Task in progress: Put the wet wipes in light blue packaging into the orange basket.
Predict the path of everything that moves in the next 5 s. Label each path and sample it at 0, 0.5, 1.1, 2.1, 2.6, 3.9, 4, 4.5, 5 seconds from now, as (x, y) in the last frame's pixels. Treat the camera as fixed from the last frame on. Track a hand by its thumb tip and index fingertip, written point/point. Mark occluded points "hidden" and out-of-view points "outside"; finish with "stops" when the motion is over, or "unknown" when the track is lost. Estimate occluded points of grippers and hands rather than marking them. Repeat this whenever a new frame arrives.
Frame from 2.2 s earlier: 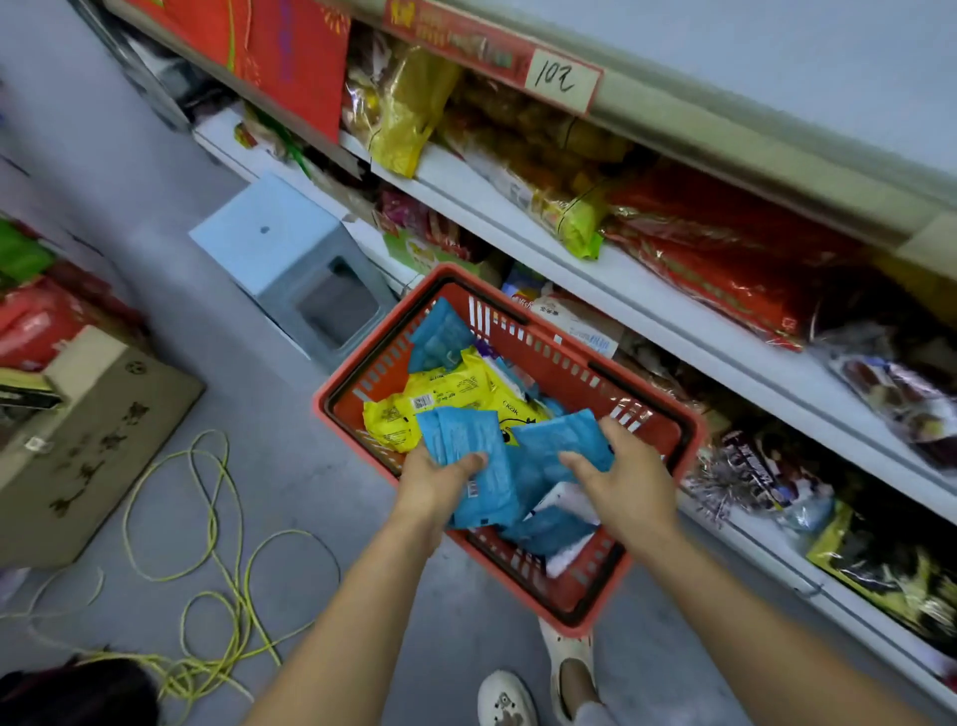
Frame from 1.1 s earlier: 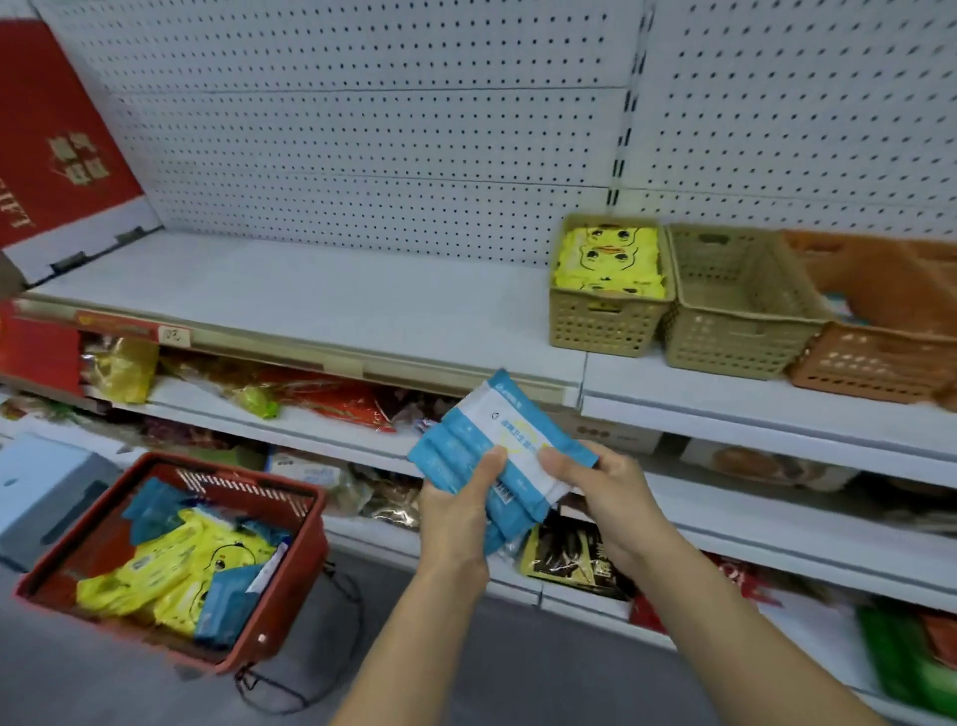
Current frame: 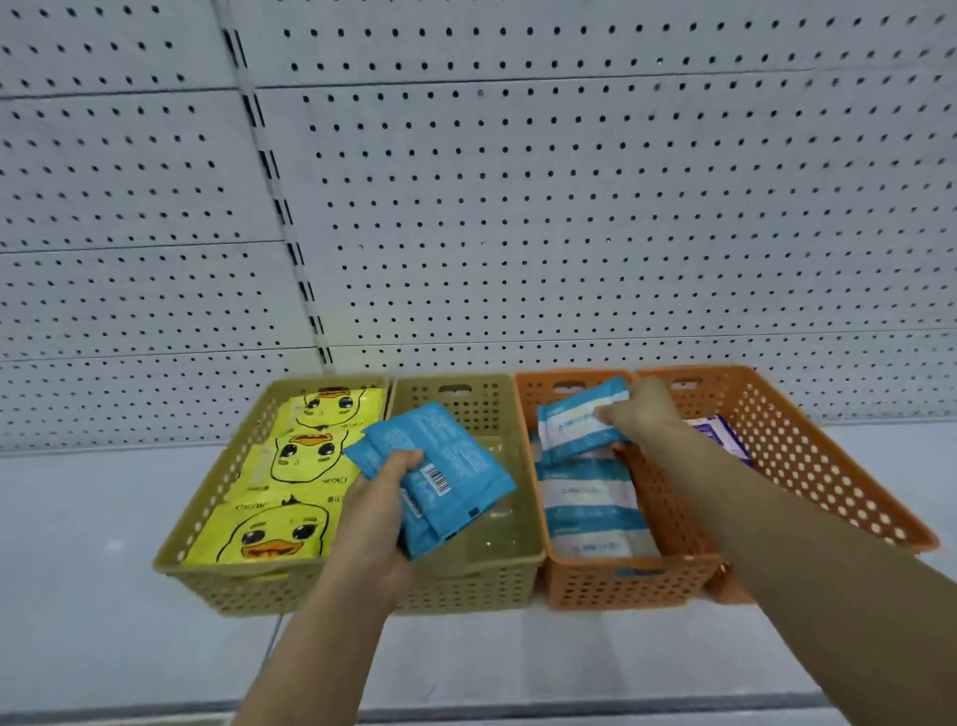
light blue wet wipes pack: (583, 419) (560, 438) hidden (565, 439) stops
light blue wet wipes pack: (444, 466) (458, 450) (507, 408) (585, 485) stops
light blue wet wipes pack: (407, 491) (432, 469) (481, 437) (464, 445) (597, 454) (604, 532) stops
left hand: (428, 451)/(429, 444) (444, 435)/(443, 422) (475, 391)/(489, 392) (432, 407)/(458, 410) (552, 453)/(540, 425) outside outside outside outside
right hand: (594, 413)/(610, 403) (590, 433)/(595, 398) (547, 433)/(519, 401) (574, 432)/(568, 368) (611, 431)/(623, 422) outside outside outside outside

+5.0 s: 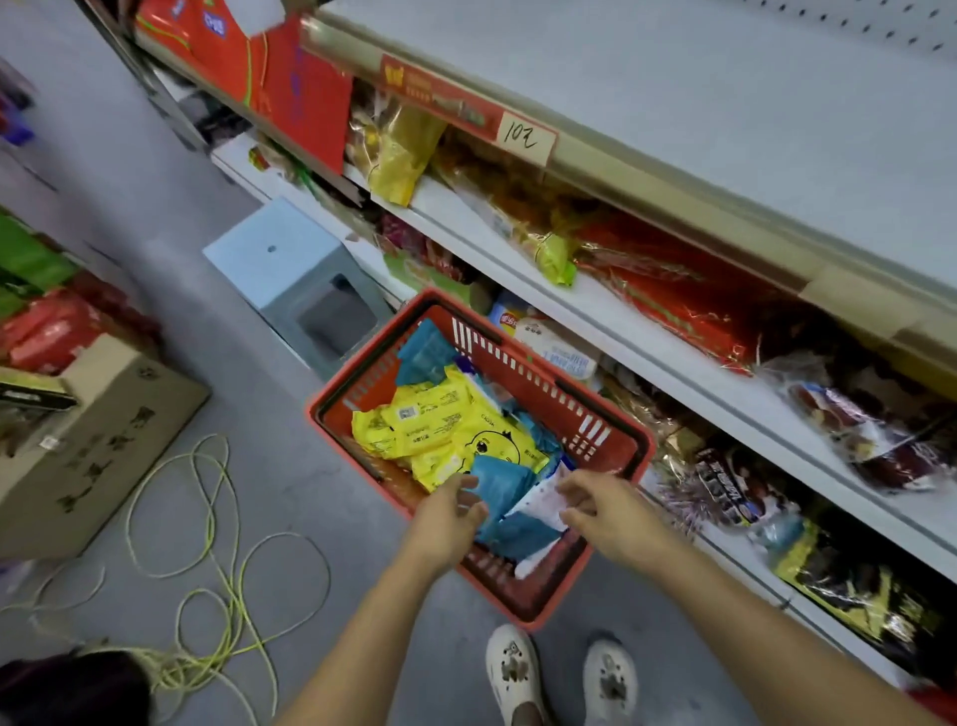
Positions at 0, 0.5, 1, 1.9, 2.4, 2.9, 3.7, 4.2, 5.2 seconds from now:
light blue wet wipes pack: (523, 531) (507, 530) (552, 478) outside hidden hidden hidden hidden hidden
light blue wet wipes pack: (499, 485) (500, 482) (465, 474) outside hidden hidden outside hidden hidden
left hand: (484, 504)/(477, 482) (496, 489)/(469, 477) (461, 448)/(452, 453) outside unknown
right hand: (560, 515)/(553, 493) (518, 526)/(508, 509) (562, 468)/(563, 464) outside unknown

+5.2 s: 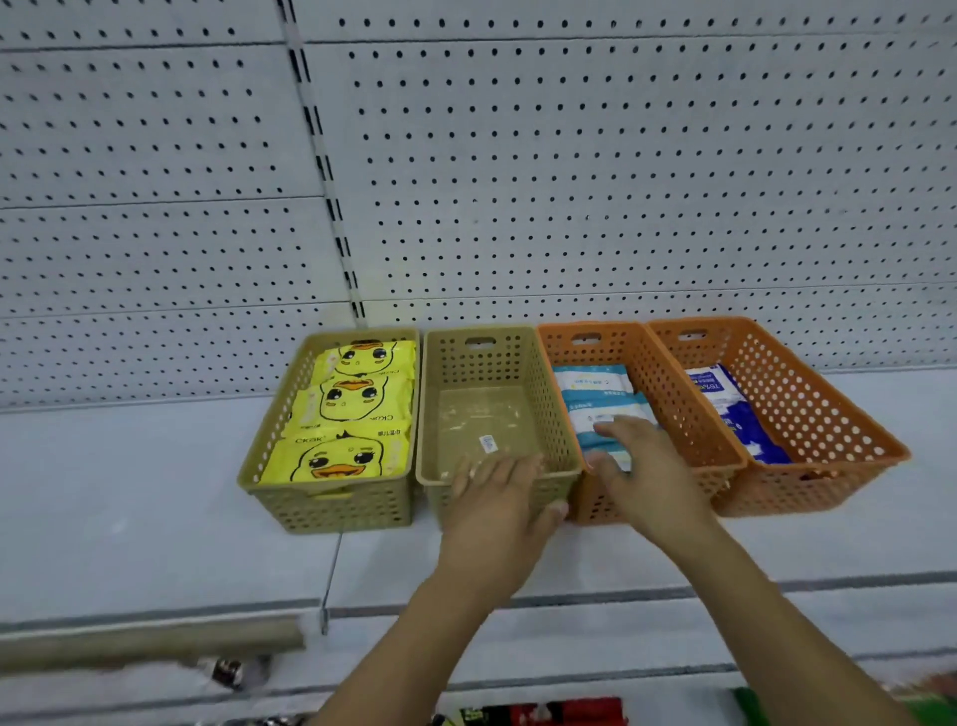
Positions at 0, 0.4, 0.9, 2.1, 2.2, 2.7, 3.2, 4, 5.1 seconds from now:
light blue wet wipes pack: hidden hidden outside outside outside outside outside (618, 673) (657, 393)
dark blue and white alcohol wipes pack: hidden hidden hidden hidden hidden outside outside (729, 616) (713, 417)
left hand: (567, 499)/(543, 452) (352, 709)/(339, 633) outside outside outside outside outside (594, 590)/(608, 586) (636, 361)/(629, 356)
right hand: (593, 452)/(595, 422) (432, 663)/(435, 600) outside outside outside outside outside (769, 622)/(755, 594) (736, 404)/(740, 397)

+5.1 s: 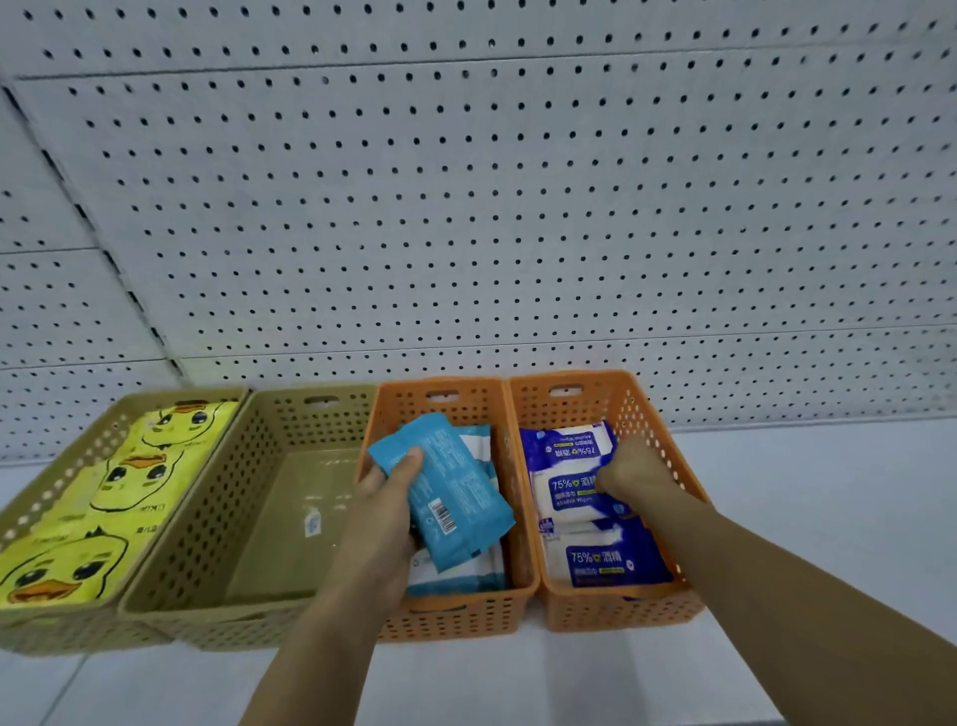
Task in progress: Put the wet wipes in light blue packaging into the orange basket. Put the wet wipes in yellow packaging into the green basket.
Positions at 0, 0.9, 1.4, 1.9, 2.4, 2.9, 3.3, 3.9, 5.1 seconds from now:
light blue wet wipes pack: (443, 489) (406, 450) (442, 532) (447, 551) (433, 547) stops
dark blue and white alcohol wipes pack: (576, 491) (599, 488) stops
left hand: (423, 447)/(427, 437) (362, 464)/(344, 429) (363, 527)/(353, 484) (364, 527)/(363, 498) outside outside outside outside outside
right hand: (598, 478)/(606, 468) (414, 503)/(416, 424) (429, 510)/(442, 484) (444, 523)/(456, 502) outside/(337, 725) outside outside outside outside

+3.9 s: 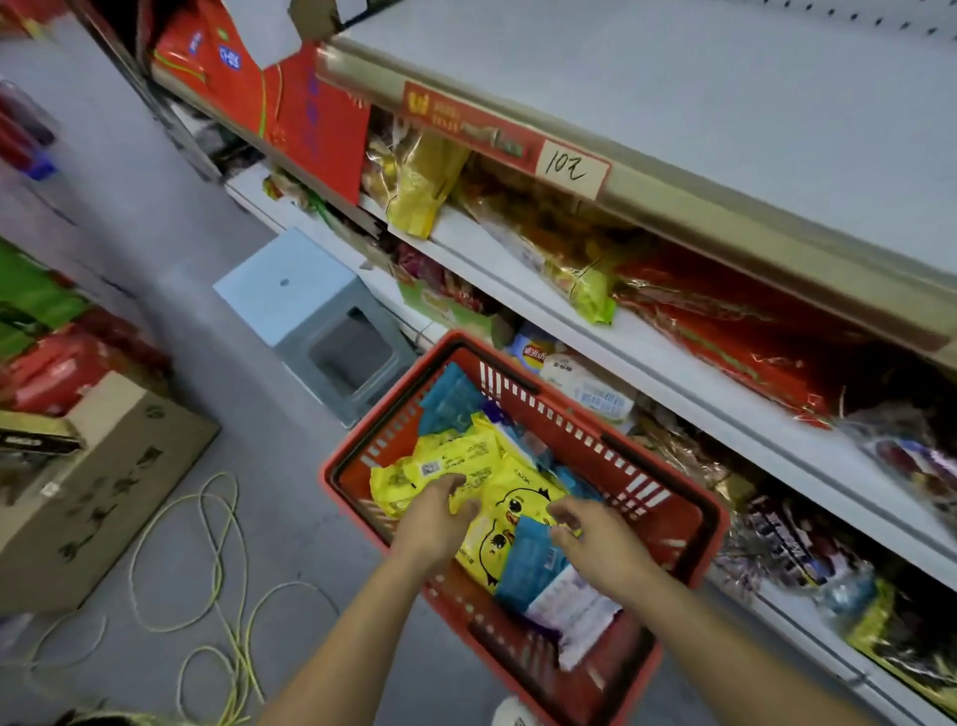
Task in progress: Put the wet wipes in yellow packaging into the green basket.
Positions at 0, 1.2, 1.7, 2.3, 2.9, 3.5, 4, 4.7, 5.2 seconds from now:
yellow duck wet wipes pack: (516, 501) (661, 602) outside hidden hidden outside hidden hidden hidden
yellow duck wet wipes pack: (446, 466) (546, 555) outside hidden hidden hidden hidden hidden hidden
left hand: (479, 498)/(462, 474) (549, 485)/(550, 482) outside unknown
right hand: (550, 528)/(544, 506) (647, 546)/(646, 551) outside unknown

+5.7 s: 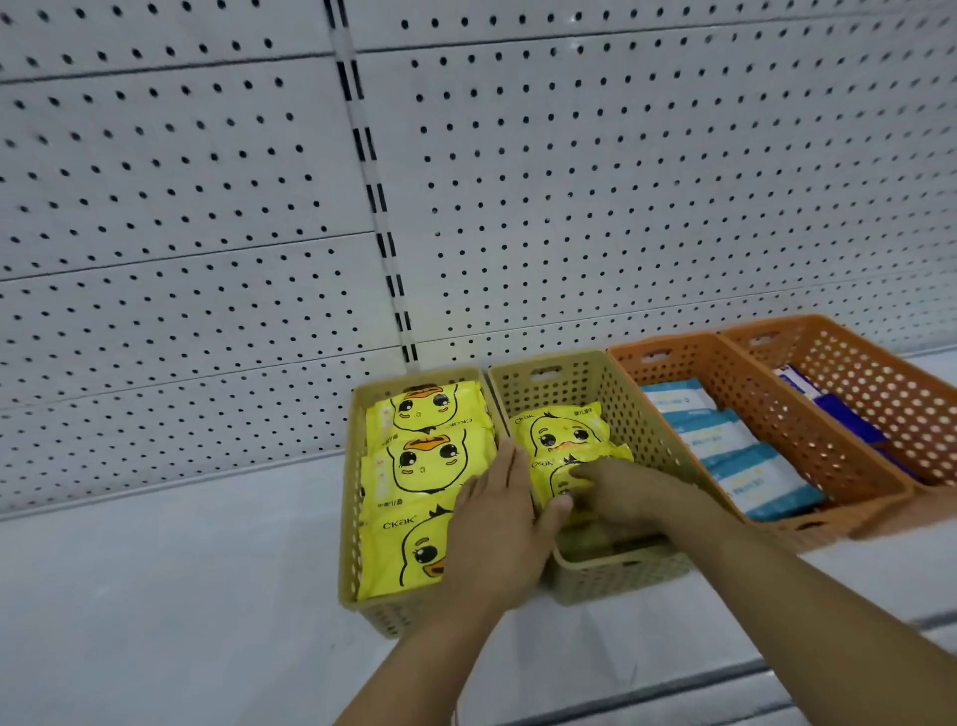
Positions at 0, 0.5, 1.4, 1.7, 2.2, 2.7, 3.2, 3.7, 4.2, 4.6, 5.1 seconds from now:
yellow duck wet wipes pack: (577, 476) (596, 497) stops
yellow duck wet wipes pack: hidden hidden hidden outside outside outside outside outside outside (540, 573) (630, 414)
yellow duck wet wipes pack: hidden hidden hidden outside outside outside outside outside outside (474, 591) (483, 446)
left hand: (569, 494)/(523, 441) outside outside outside outside outside outside outside outside (397, 560)/(457, 575) (404, 413)/(444, 398)
right hand: (566, 494)/(567, 472) outside outside outside outside outside outside unknown

